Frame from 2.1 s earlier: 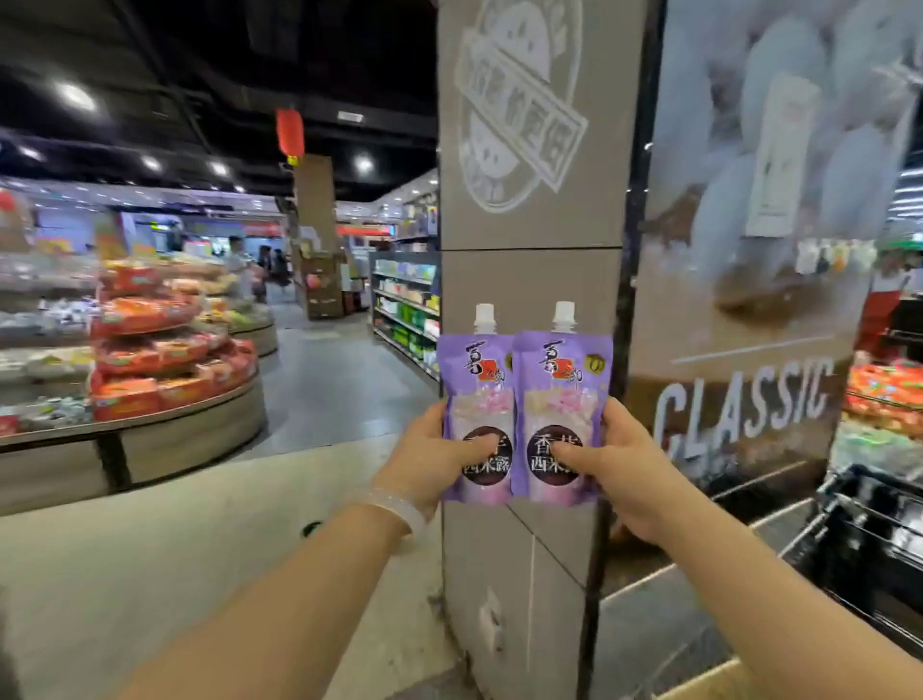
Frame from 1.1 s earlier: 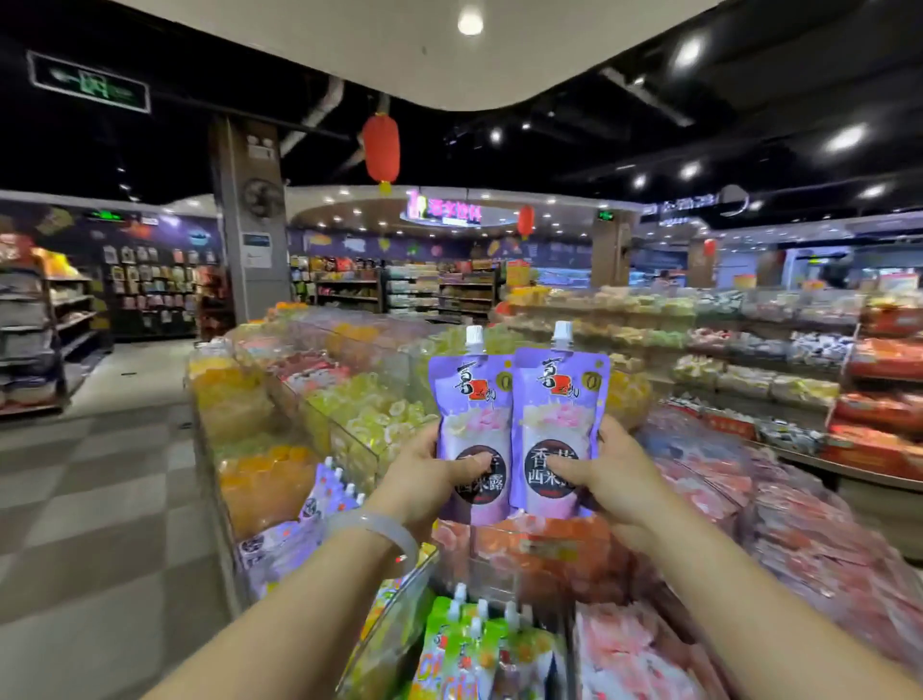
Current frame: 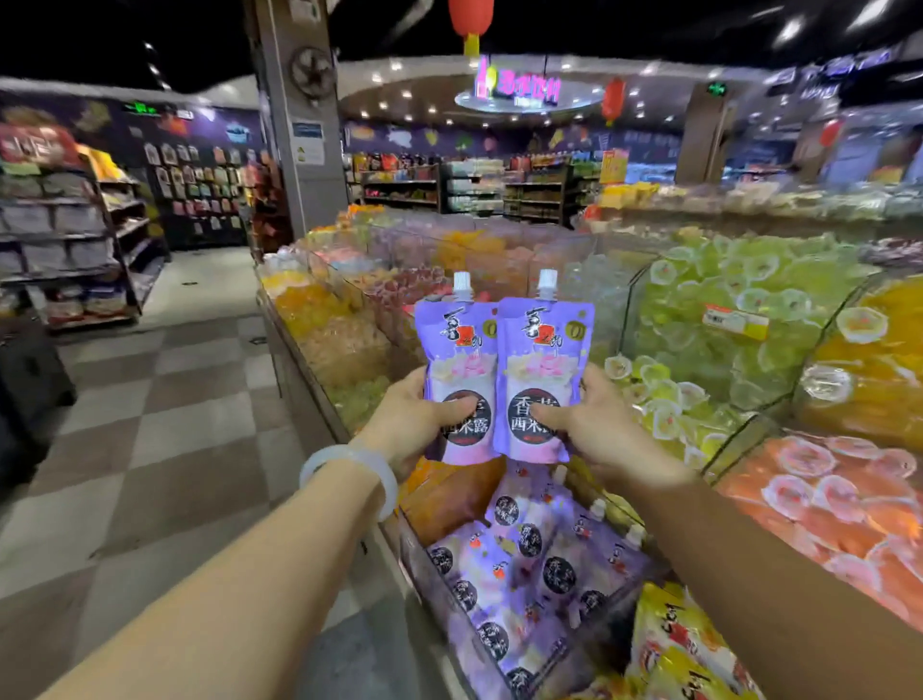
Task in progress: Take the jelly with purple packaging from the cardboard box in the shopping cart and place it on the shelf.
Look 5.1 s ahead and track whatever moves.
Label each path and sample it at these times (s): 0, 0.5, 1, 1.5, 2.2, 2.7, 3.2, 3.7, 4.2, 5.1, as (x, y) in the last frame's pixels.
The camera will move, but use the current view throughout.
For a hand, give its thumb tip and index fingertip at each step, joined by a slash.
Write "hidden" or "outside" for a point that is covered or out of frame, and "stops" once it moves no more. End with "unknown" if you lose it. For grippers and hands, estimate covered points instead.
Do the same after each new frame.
purple jelly pouch: (460, 381) (471, 458) (484, 485) (491, 496) (487, 462) hidden hidden hidden hidden hidden
purple jelly pouch: (541, 380) (522, 483) (525, 516) (519, 528) (517, 484) hidden hidden hidden hidden hidden
left hand: (471, 410)/(469, 374) (493, 490)/(484, 466) (488, 519)/(492, 506) (488, 536)/(483, 513) (602, 522)/(642, 486) unknown
right hand: (531, 416)/(536, 374) (511, 514)/(524, 482) (511, 550)/(529, 533) (521, 555)/(528, 565) (609, 528)/(646, 508) unknown

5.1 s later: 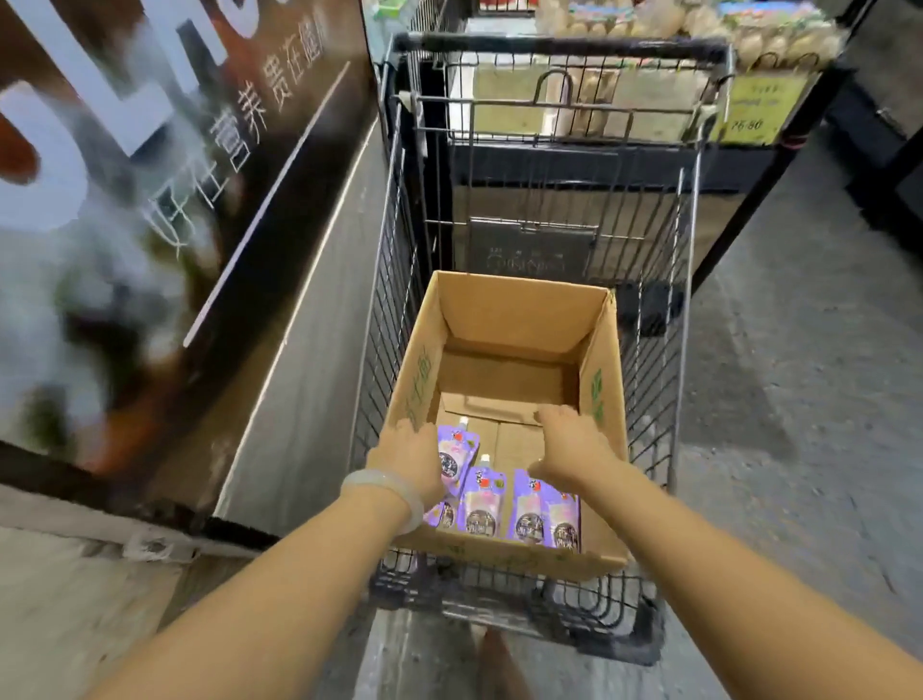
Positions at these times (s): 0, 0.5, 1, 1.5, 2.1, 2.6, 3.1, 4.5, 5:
purple jelly pouch: (451, 459) (451, 459) (462, 475) (475, 503) (458, 409) (300, 415) hidden hidden hidden
purple jelly pouch: (562, 521) (562, 521) (539, 511) (519, 515) (523, 409) (499, 441) hidden hidden hidden
left hand: (444, 484)/(425, 441) (469, 465)/(450, 445) (470, 491)/(438, 469) (473, 514)/(458, 508) (478, 464)/(463, 411) (368, 563)/(301, 448) unknown
right hand: (537, 462)/(538, 418) (531, 492)/(559, 487) (518, 513)/(556, 511) (493, 518)/(517, 522) (505, 431)/(518, 388) (462, 467)/(445, 387) unknown

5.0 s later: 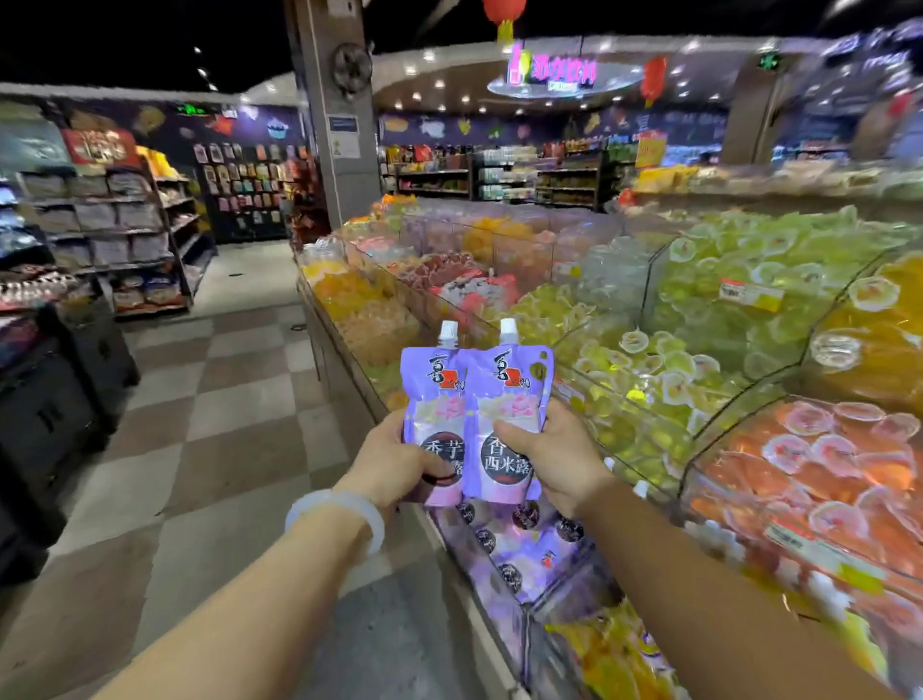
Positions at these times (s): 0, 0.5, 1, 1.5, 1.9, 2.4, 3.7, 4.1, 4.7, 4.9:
purple jelly pouch: (436, 426) (500, 406) (536, 488) (547, 511) (549, 526) (558, 521) (549, 519) stops
purple jelly pouch: (506, 424) (558, 417) (581, 507) (594, 554) (590, 551) (594, 560) (590, 544) stops
left hand: (447, 476)/(447, 426) (505, 441)/(508, 411) (528, 508)/(539, 485) (531, 517)/(534, 503) (523, 521)/(540, 512) (535, 508)/(545, 509) (536, 544)/(570, 482) (524, 539)/(568, 493) stops
right hand: (493, 429)/(499, 407) (541, 398)/(557, 405) (581, 515)/(583, 510) (588, 558)/(602, 560) (598, 559)/(596, 556) (582, 565)/(595, 584) (582, 580)/(621, 568) (576, 570)/(610, 541) (572, 569)/(607, 544) (534, 550)/(607, 537)

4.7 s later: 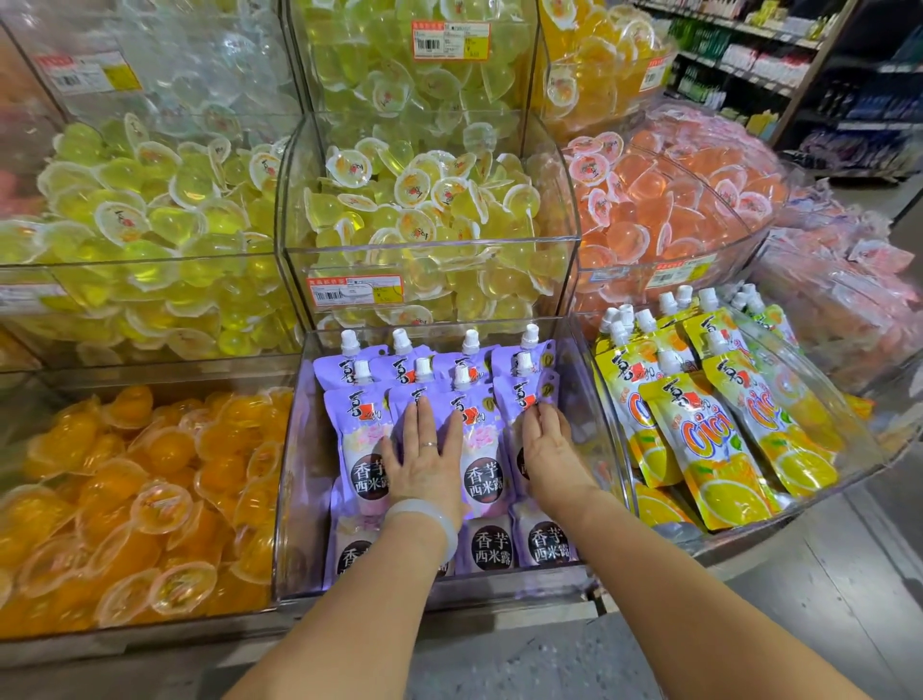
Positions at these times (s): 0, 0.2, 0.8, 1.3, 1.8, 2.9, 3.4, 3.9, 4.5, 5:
left hand: (464, 496)/(452, 402) (469, 501)/(451, 408) (528, 401)/(499, 294) outside outside outside outside outside outside outside
right hand: (528, 464)/(526, 410) (494, 493)/(529, 404) (535, 390)/(562, 316) outside outside outside outside outside outside outside

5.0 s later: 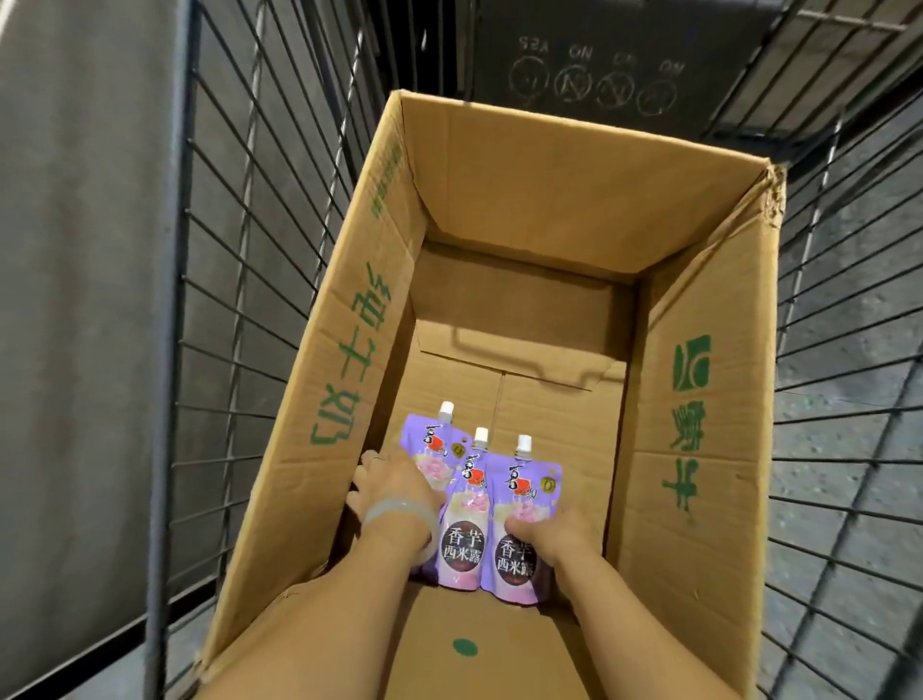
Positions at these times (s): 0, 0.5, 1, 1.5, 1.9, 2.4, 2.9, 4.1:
purple jelly pouch: (430, 473) (448, 468) (296, 577) hidden hidden hidden hidden hidden
purple jelly pouch: (521, 528) (523, 492) outside hidden hidden hidden hidden hidden
left hand: (442, 488)/(397, 459) (457, 503)/(440, 456) unknown
right hand: (503, 523)/(526, 518) (504, 501)/(518, 471) outside/(659, 504) unknown

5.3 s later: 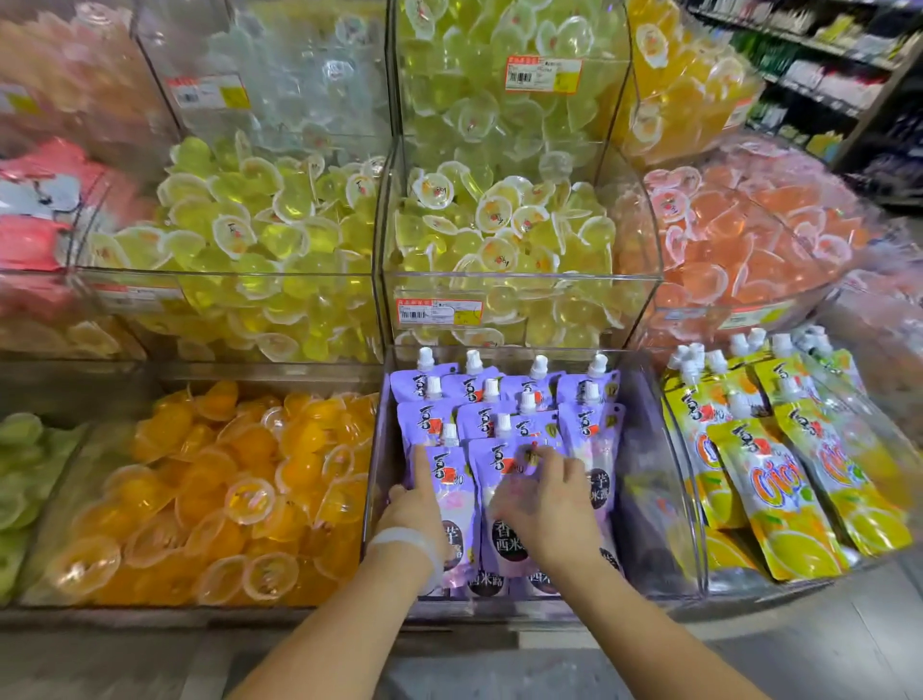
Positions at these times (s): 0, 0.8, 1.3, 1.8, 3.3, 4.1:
left hand: (441, 535)/(412, 439) (501, 492)/(475, 400) outside outside outside outside
right hand: (502, 496)/(530, 460) (548, 492)/(555, 396) outside outside outside outside

